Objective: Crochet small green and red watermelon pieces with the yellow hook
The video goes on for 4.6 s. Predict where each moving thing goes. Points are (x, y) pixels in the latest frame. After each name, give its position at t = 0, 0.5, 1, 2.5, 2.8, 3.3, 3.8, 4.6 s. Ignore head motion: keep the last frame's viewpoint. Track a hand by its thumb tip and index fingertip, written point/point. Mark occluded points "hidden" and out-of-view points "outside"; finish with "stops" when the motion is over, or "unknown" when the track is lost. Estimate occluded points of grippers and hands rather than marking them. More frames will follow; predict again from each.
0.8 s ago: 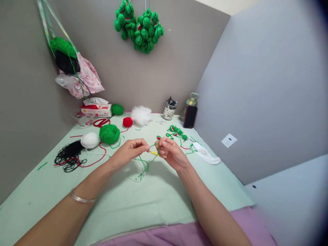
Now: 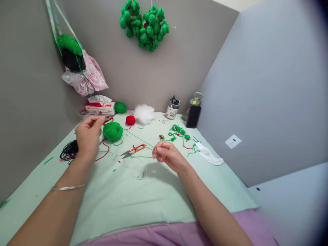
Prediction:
green yarn strand: (133, 135) (141, 141) (150, 147) (147, 156) (147, 150) (148, 165) (148, 169) (148, 169)
left hand: (106, 117)/(107, 120) (99, 118)/(94, 114) (147, 144)/(145, 156) (149, 145)/(150, 157) (147, 142)/(151, 147) (149, 150)/(153, 153) (150, 151)/(155, 154) (150, 151)/(155, 143)
right hand: (156, 148)/(156, 153) (163, 141)/(162, 146) (157, 146)/(156, 151) (153, 148)/(153, 153) (148, 157)/(147, 158) (154, 148)/(151, 147) (153, 148)/(152, 152) (153, 148)/(151, 152)

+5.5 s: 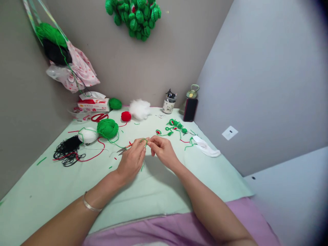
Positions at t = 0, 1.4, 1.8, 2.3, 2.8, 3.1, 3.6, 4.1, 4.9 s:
green yarn strand: (145, 141) (142, 163) (142, 164) (145, 142) (146, 142) (145, 142) (145, 142) (147, 142) (145, 140)

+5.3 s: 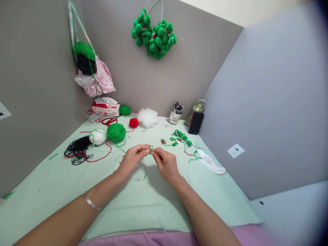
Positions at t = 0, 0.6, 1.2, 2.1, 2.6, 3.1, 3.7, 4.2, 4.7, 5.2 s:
small crocheted watermelon piece: (163, 141) (163, 141) (163, 141) (163, 141) (163, 141) (163, 141) (150, 150) (151, 149) (152, 154) (153, 156)
green yarn strand: (151, 148) (151, 149) (149, 142) (159, 150) (167, 153) (181, 166) (154, 161) (157, 162) (159, 166) (159, 167)
metal yarn needle: (151, 152) (151, 152) (161, 145) (168, 141) (185, 137) hidden hidden hidden hidden hidden
left hand: (151, 149)/(152, 149) (150, 150)/(151, 151) (132, 139)/(129, 140) (156, 160)/(157, 167) (157, 167)/(154, 173) (159, 185)/(162, 188) (152, 151)/(150, 150) (152, 150)/(151, 150) (155, 155)/(153, 153) (153, 156)/(153, 155)
right hand: (153, 153)/(151, 156) (153, 153)/(152, 156) (162, 148)/(160, 149) (169, 140)/(170, 142) (189, 133)/(189, 137) (179, 134)/(178, 131) (154, 152)/(152, 152) (154, 151)/(155, 152) (156, 154)/(155, 154) (156, 152)/(155, 157)

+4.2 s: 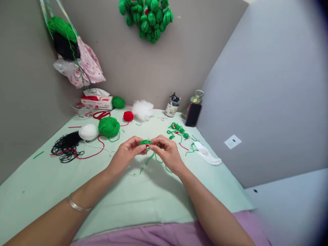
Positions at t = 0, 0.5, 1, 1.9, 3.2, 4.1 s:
small crocheted watermelon piece: (146, 143) (147, 148) (149, 150) (145, 148) stops
left hand: (147, 145)/(145, 145) (149, 150)/(148, 147) (148, 151)/(147, 149) (149, 148)/(146, 144) (146, 147)/(148, 146) (148, 148)/(149, 150)
right hand: (149, 146)/(149, 146) (151, 148)/(150, 149) (151, 147)/(150, 152) (149, 149)/(149, 149) (155, 143)/(153, 145) (156, 145)/(151, 147)

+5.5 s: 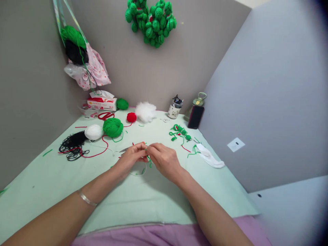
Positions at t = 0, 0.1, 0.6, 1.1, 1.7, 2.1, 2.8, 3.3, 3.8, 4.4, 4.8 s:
small crocheted watermelon piece: (147, 150) (146, 150) (120, 131) (145, 146) (147, 149) (150, 154) (146, 154) (136, 145) (131, 139) (130, 137) (143, 145)
green yarn strand: (150, 162) (148, 161) (206, 132) (151, 155) (151, 158) (152, 165) (149, 161) (140, 153) (163, 136) (187, 136) (148, 155)
metal yarn needle: (147, 146) (147, 145) (155, 143) (163, 142) (155, 146) (154, 150) (147, 154) (141, 157) (218, 121) (231, 123) (155, 142)
left hand: (151, 151)/(150, 153) (150, 150)/(149, 152) (123, 129)/(120, 131) (148, 146)/(148, 145) (151, 150)/(153, 151) (153, 153)/(156, 154) (149, 149)/(150, 153) (141, 143)/(139, 147) (135, 137)/(134, 139) (135, 136)/(134, 137) (146, 146)/(141, 143)
right hand: (152, 152)/(147, 155) (151, 152)/(147, 154) (231, 126)/(233, 130) (164, 139)/(163, 139) (160, 144)/(155, 146) (159, 148)/(154, 150) (152, 153)/(146, 152) (148, 162)/(140, 164) (216, 124)/(215, 128) (228, 127)/(229, 127) (160, 145)/(156, 144)

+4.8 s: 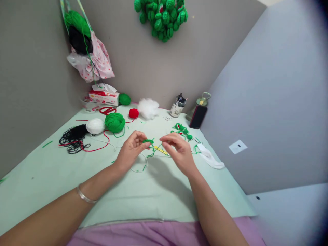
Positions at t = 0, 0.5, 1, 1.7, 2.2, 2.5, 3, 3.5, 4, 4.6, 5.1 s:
small crocheted watermelon piece: (148, 142) (149, 146) (150, 147) (151, 147) (153, 147) (154, 148) (153, 148) (154, 149) stops
green yarn strand: (153, 152) (154, 158) (153, 159) (153, 159) (155, 161) (156, 156) (158, 154) (157, 157) (158, 157) (158, 158) (157, 159)
metal yarn needle: (159, 139) (154, 141) (154, 140) (154, 139) (156, 138) (164, 137) (159, 144) (157, 147) (159, 145) (158, 147) (157, 149)
left hand: (151, 143)/(145, 140) (153, 147)/(150, 143) (153, 148)/(149, 147) (152, 147)/(153, 147) (155, 148)/(155, 145) (155, 147)/(155, 147) (155, 146)/(155, 147) (155, 148)/(158, 149) (155, 148)/(157, 149) (155, 149)/(157, 152) (156, 150)/(157, 153)
right hand: (164, 143)/(160, 141) (156, 149)/(153, 148) (155, 150)/(151, 147) (155, 150)/(155, 146) (157, 148)/(156, 147) (165, 142)/(164, 133) (165, 142)/(160, 144) (162, 145)/(156, 147) (165, 143)/(160, 145) (166, 144)/(159, 146) (164, 146)/(158, 148)

